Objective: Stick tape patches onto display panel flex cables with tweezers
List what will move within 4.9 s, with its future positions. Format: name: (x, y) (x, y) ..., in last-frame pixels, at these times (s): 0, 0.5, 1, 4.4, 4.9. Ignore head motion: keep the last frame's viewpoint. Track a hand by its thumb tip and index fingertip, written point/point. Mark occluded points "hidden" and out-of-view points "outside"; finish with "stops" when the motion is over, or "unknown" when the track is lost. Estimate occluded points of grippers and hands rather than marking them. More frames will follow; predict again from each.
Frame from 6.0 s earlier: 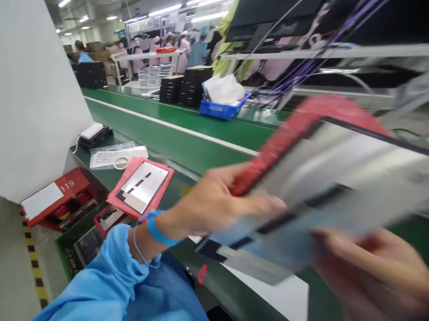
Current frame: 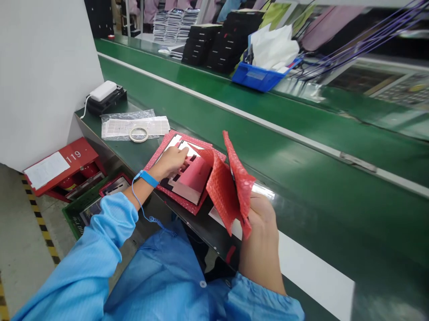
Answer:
silver display panel on red bubble wrap: hidden (241, 183) (211, 173) (246, 240) (246, 240)
left hand: (187, 147)/(188, 160) (214, 146)/(214, 150) (198, 170)/(190, 160) (129, 205)/(130, 207) unknown

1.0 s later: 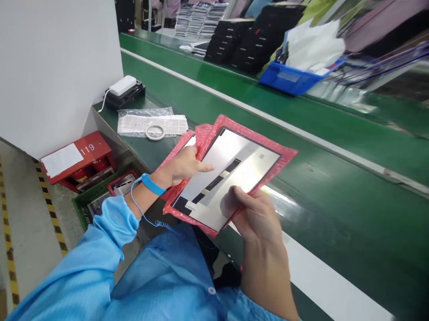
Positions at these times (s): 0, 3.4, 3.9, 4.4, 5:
silver display panel on red bubble wrap: (227, 177) (260, 250) (260, 250) (260, 250) (194, 171)
left hand: (220, 171)/(211, 160) (136, 201)/(137, 203) unknown

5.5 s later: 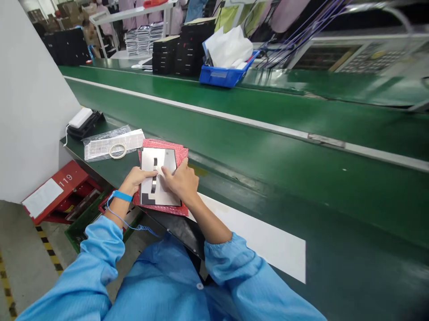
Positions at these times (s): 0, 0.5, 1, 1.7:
silver display panel on red bubble wrap: (159, 176) (148, 169) (151, 166) (151, 174)
stack of display panels in red bubble wrap: (164, 152) (148, 153) (154, 140) (131, 150)
left hand: (156, 169)/(156, 172) (141, 176)/(138, 176) (140, 167)/(134, 164) (80, 224)/(118, 200)
right hand: (164, 168)/(187, 158) (153, 174)/(165, 153) (152, 170)/(156, 164) (141, 186)/(143, 181)

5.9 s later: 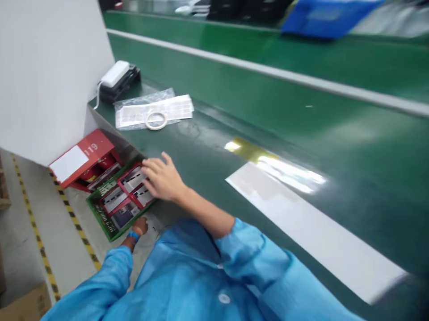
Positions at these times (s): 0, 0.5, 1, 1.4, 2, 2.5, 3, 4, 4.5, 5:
black tweezers: hidden hidden outside outside hidden outside outside hidden hidden (382, 86)
right hand: (144, 181)/(142, 172) (305, 233)/(304, 217) outside outside outside outside outside unknown

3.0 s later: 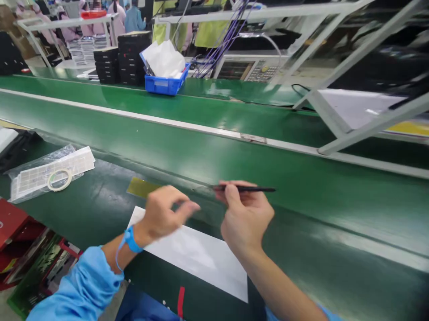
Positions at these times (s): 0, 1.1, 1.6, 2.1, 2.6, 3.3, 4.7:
black tweezers: (245, 189) hidden hidden (167, 164) (168, 175) (172, 173) (302, 203)
left hand: (187, 198)/(180, 201) (206, 219)/(189, 219) unknown

